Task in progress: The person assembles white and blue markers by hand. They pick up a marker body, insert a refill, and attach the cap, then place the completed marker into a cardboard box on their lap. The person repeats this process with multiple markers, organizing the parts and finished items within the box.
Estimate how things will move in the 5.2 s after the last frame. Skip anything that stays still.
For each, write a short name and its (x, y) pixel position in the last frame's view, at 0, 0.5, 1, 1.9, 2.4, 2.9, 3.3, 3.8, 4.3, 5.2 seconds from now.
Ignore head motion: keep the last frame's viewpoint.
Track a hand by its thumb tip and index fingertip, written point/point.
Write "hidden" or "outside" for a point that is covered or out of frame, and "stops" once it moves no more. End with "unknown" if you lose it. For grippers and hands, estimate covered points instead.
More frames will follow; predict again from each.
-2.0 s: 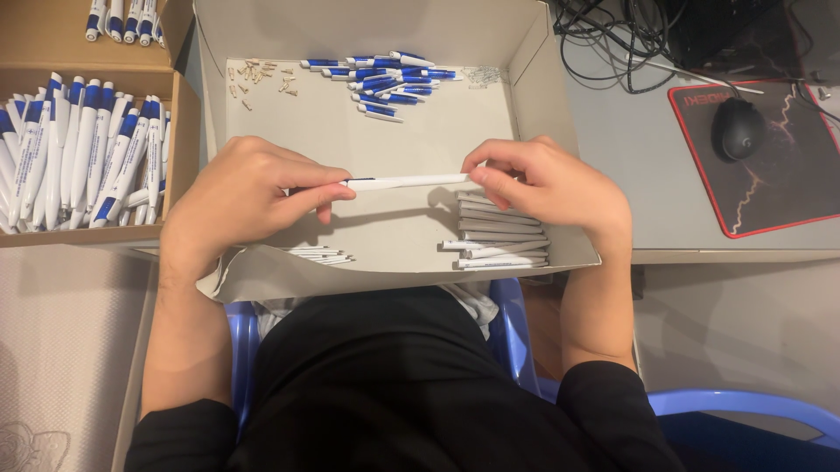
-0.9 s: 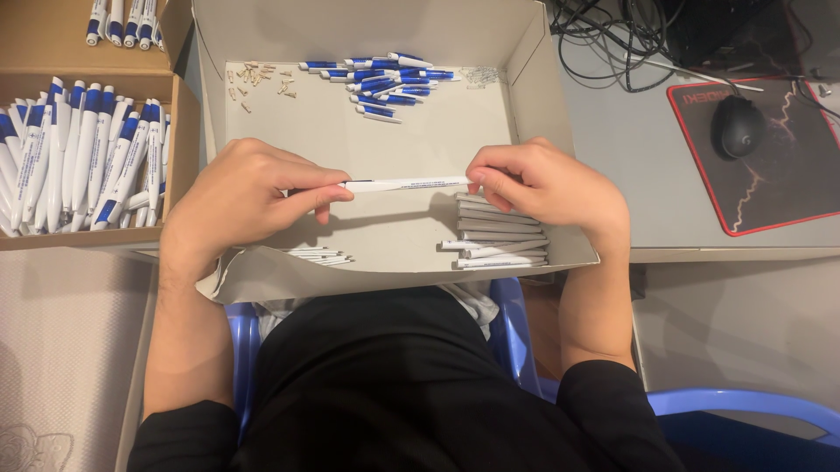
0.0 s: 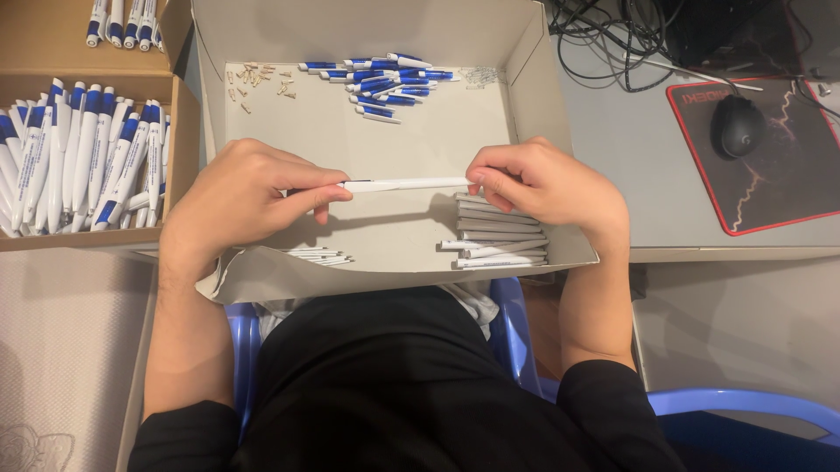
blue and white pen cap: (358, 186) (358, 186) (357, 186) (357, 186) (356, 185) (356, 185) (357, 186) (357, 185) (357, 187) (353, 160)
left hand: (344, 192)/(341, 210) (343, 193)/(342, 206) (342, 193)/(343, 205) (342, 192)/(341, 207) (341, 192)/(342, 205) (341, 191)/(340, 208) (341, 193)/(342, 206) (343, 192)/(339, 209) (342, 192)/(340, 209) (323, 161)/(321, 203)
right hand: (475, 173)/(483, 201) (475, 174)/(487, 202) (471, 182)/(472, 188) (474, 177)/(477, 201) (473, 182)/(470, 191) (471, 183)/(471, 185) (472, 181)/(474, 194) (473, 182)/(477, 196) (472, 183)/(478, 200) (474, 182)/(475, 186)

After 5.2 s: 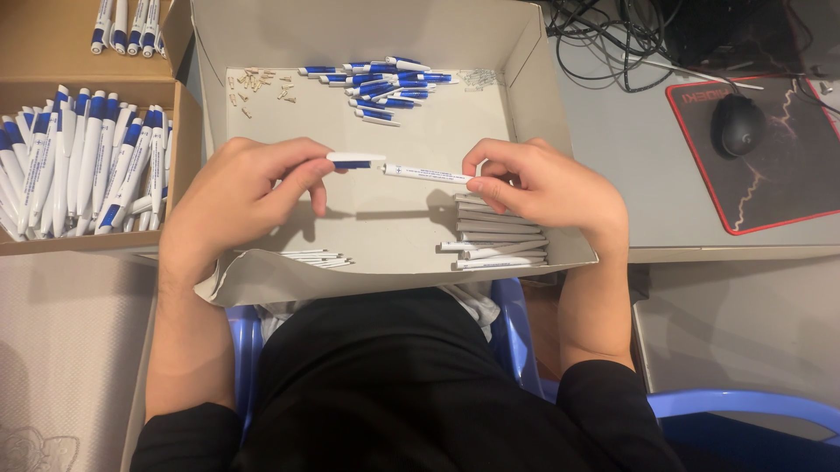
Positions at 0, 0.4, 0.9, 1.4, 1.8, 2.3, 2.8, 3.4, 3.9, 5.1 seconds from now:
white pen barrel: (430, 174) (429, 170) (428, 176) (429, 178) (430, 180) (430, 181) (428, 183) (427, 187) (429, 187) (445, 209)
blue and white pen cap: (352, 161) (330, 129) (247, 40) (240, 59) (242, 71) (243, 70) (254, 49) (374, 65) hidden hidden
left hand: (322, 163)/(321, 204) (299, 136)/(308, 153) (220, 34)/(195, 46) (209, 58)/(190, 59) (172, 52)/(198, 61) (174, 50)/(202, 61) (201, 67)/(208, 69) (350, 57)/(317, 64) (326, 57)/(330, 73) (394, 207)/(395, 215)
right hand: (473, 182)/(473, 186) (475, 180)/(474, 186) (475, 185)/(475, 190) (476, 186)/(476, 192) (477, 187)/(476, 192) (477, 188)/(476, 193) (484, 190)/(468, 195) (474, 193)/(474, 197) (475, 191)/(476, 198) (469, 208)/(451, 213)

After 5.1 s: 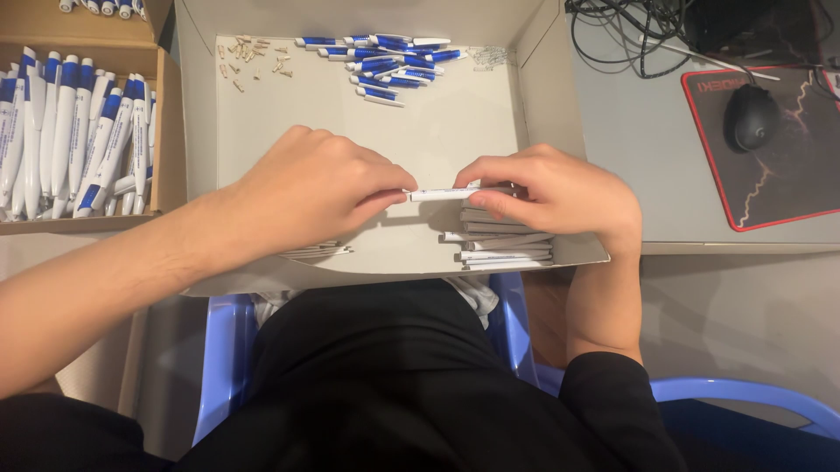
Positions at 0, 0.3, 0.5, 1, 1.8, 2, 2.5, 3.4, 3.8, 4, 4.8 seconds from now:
white pen barrel: (453, 194) (461, 183) (462, 184) (464, 177) (469, 172) (467, 175) (464, 183) (455, 171) (439, 177) (432, 175) (495, 208)
thin white ink refill: (408, 194) (411, 187) (406, 189) (386, 185) (357, 187) (334, 207) (293, 242) hidden hidden hidden hidden
left hand: (398, 191)/(398, 199) (382, 185)/(377, 199) (361, 180)/(337, 200) (317, 178)/(281, 203) (278, 181)/(239, 205) (261, 192)/(232, 219) (189, 232)/(245, 219) (421, 198)/(433, 189) (415, 198)/(422, 198) (404, 198)/(412, 194) (288, 231)/(282, 245)
right hand: (477, 194)/(458, 198) (480, 186)/(470, 188) (481, 186)/(472, 184) (485, 182)/(476, 179) (490, 176)/(479, 176) (489, 179)/(478, 178) (487, 185)/(468, 184) (491, 167)/(459, 167) (453, 168)/(471, 171) (449, 167)/(470, 170) (513, 206)/(499, 206)

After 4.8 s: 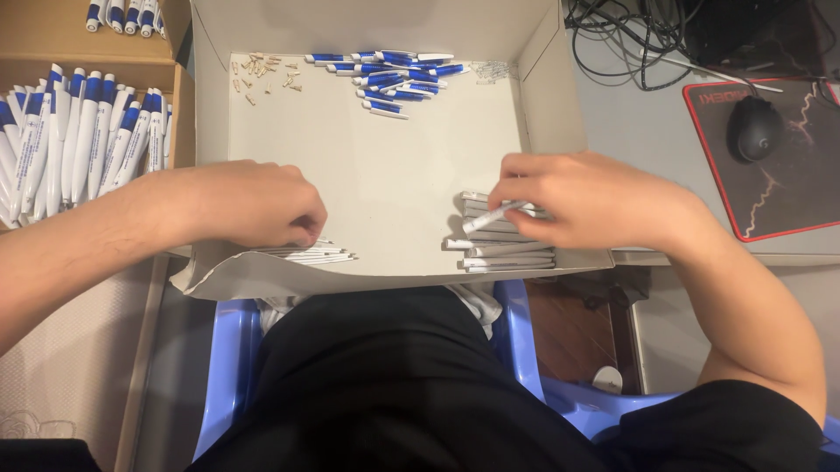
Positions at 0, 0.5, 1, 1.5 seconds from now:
white pen barrel: (496, 215) (500, 238) (499, 257) (500, 255)
left hand: (297, 236)/(291, 250) (298, 247)/(295, 249) (331, 230)/(326, 226) (354, 232)/(335, 232)
right hand: (514, 214)/(500, 214) (527, 234)/(505, 237) (528, 256)/(520, 251) (523, 256)/(535, 246)

